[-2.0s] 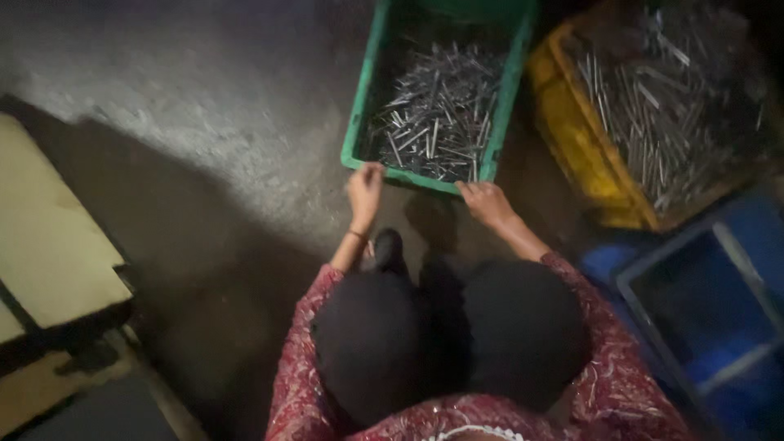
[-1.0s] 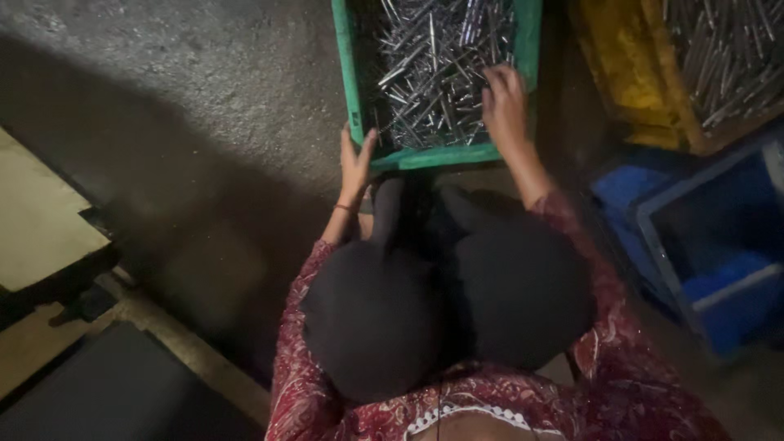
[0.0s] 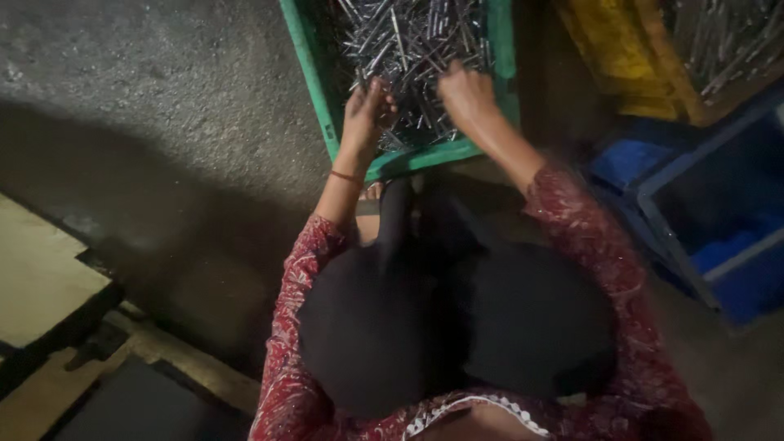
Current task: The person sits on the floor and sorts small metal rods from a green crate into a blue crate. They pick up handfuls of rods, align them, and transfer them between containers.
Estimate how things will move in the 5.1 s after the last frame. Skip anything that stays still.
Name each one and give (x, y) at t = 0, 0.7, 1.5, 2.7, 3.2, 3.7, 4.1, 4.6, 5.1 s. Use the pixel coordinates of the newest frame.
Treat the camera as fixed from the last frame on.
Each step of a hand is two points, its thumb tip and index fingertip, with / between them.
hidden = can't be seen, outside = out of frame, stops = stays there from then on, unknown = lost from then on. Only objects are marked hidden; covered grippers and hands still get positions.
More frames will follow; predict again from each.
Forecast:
bundle of metal rods: (374, 96) (387, 111) (371, 125) (366, 125) (371, 122) (383, 133) (375, 127) (371, 136) (374, 138)
left hand: (374, 80)/(382, 85) (388, 92)/(395, 110) (370, 106)/(375, 120) (360, 106)/(373, 116) (367, 100)/(378, 106) (378, 104)/(390, 105) (373, 99)/(375, 118) (368, 112)/(370, 129) (373, 114)/(375, 129)
right hand: (452, 89)/(456, 92) (429, 69)/(447, 52) (403, 34)/(420, 35) unknown

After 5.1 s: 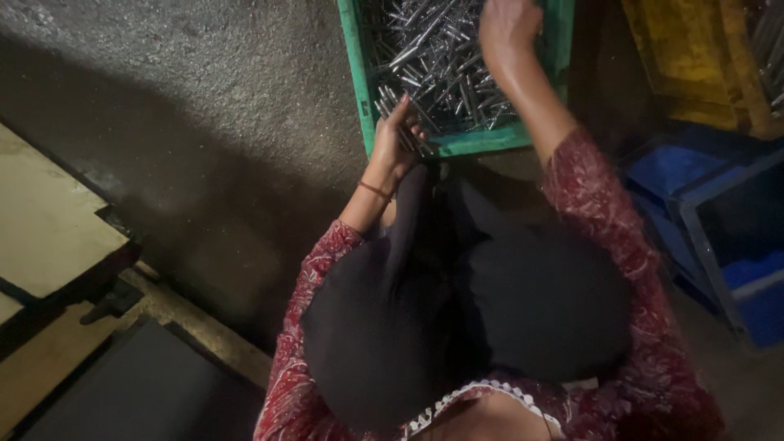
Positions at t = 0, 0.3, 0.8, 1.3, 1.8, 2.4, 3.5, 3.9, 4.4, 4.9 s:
bundle of metal rods: (403, 120) (407, 120) (399, 123) (384, 106) (394, 112) (388, 110) (388, 123) (390, 126) (381, 127) (399, 117)
left hand: (404, 94)/(405, 110) (398, 89)/(415, 104) (407, 100)/(407, 113) (378, 88)/(389, 76) (384, 91)/(403, 77) (393, 92)/(397, 91) (394, 101)/(397, 105) (399, 107)/(402, 103) (388, 107)/(390, 104) (387, 101)/(409, 88)

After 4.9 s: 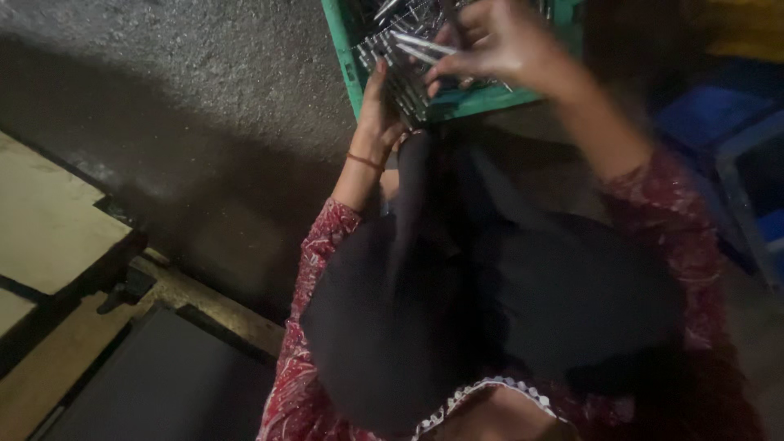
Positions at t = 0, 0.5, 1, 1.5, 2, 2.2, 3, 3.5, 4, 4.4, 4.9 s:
bundle of metal rods: (394, 76) (394, 79) (368, 75) (374, 75) (385, 82) (374, 82) (381, 83) (389, 85) (379, 82) (360, 82) (607, 35)
left hand: (380, 60)/(403, 42) (369, 62)/(402, 44) (373, 66)/(380, 64) (376, 72)/(374, 39) (365, 75)/(390, 42) (382, 77)/(380, 46) (393, 77)/(389, 47) (406, 92)/(409, 56) (386, 86)/(387, 44) (369, 85)/(368, 46) (608, 72)/(614, 30)
right hand: (444, 71)/(447, 45) (416, 68)/(413, 53) (497, 48)/(507, 36) (471, 68)/(494, 57) (437, 76)/(451, 65) (443, 59)/(437, 47) (444, 59)/(453, 50) (446, 42)/(461, 29) (467, 26)/(482, 24) (488, 31)/(497, 23) (485, 122)/(491, 109)

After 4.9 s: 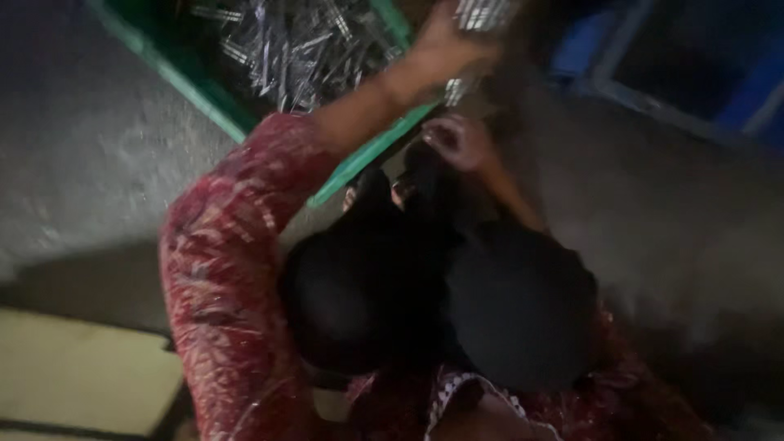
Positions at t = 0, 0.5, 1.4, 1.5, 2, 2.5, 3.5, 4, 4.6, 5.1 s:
green plastic crate: (276, 59) (276, 59) (338, 91) (336, 88) (298, 65) (313, 86) (284, 106) (232, 113) stops
bundle of metal rods: (478, 27) hidden hidden hidden hidden hidden hidden hidden hidden (690, 44)
right hand: (430, 140)/(431, 127) (430, 129)/(434, 117) (461, 76)/(471, 58) (455, 76)/(469, 50) (469, 60)/(472, 34) (462, 89)/(472, 60) (440, 83)/(445, 43) (436, 66)/(432, 42) (343, 70)/(348, 55) (322, 72)/(322, 47)

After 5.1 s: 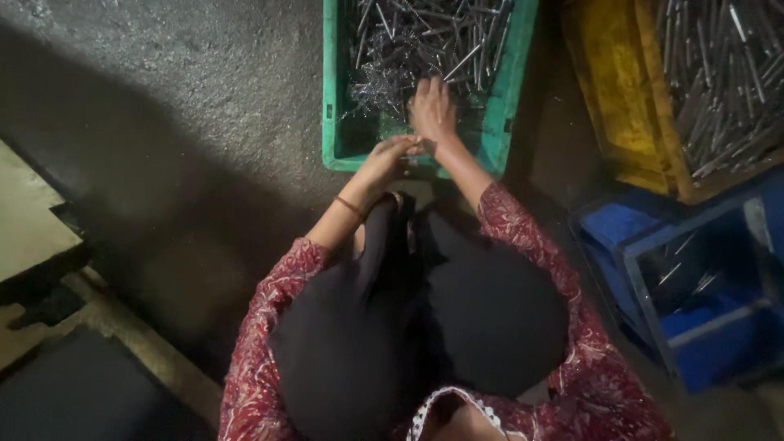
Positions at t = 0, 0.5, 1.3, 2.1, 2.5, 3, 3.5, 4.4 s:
bundle of metal rods: hidden (411, 137) (401, 135) (392, 140) (395, 136) stops
left hand: (410, 136)/(419, 134) (406, 127)/(417, 127) (398, 108)/(408, 120) (397, 121)/(404, 122) (402, 131)/(408, 125) (401, 130)/(413, 130) stops
right hand: (409, 90)/(423, 74) (443, 121)/(445, 117) (435, 121)/(443, 123) (423, 126)/(428, 128) (445, 101)/(449, 101) (458, 122)/(459, 127) (455, 66)/(471, 77) (446, 114)/(458, 117)

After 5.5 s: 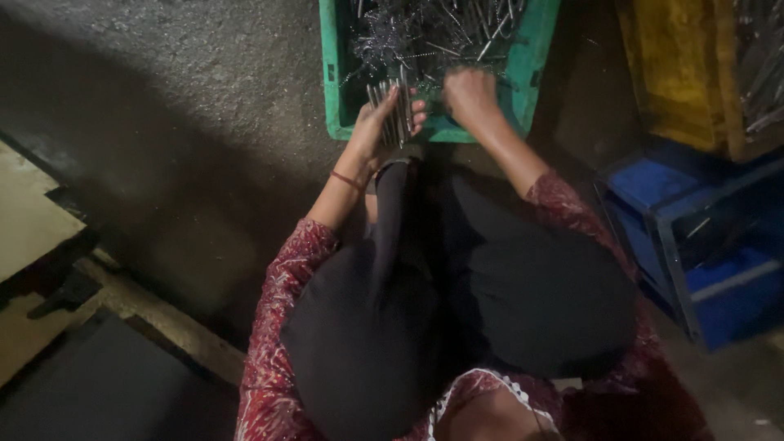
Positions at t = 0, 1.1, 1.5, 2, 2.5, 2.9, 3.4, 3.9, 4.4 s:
bundle of metal rods: (392, 108) (377, 126) (381, 128) (387, 129) (380, 125) (409, 115) (392, 114) (392, 107) (401, 117)
left hand: (392, 90)/(411, 91) (377, 110)/(394, 107) (380, 111)/(398, 110) (387, 111)/(402, 111) (382, 108)/(396, 109) (410, 105)/(423, 103) (399, 92)/(408, 97) (413, 100)/(419, 89) (413, 100)/(419, 89)
right hand: (454, 92)/(457, 87) (461, 75)/(466, 73) (447, 54)/(445, 60) (431, 72)/(436, 54) (442, 67)/(453, 66) (446, 111)/(453, 111) (470, 95)/(476, 98) (478, 51)/(485, 58) (480, 46)/(486, 44)

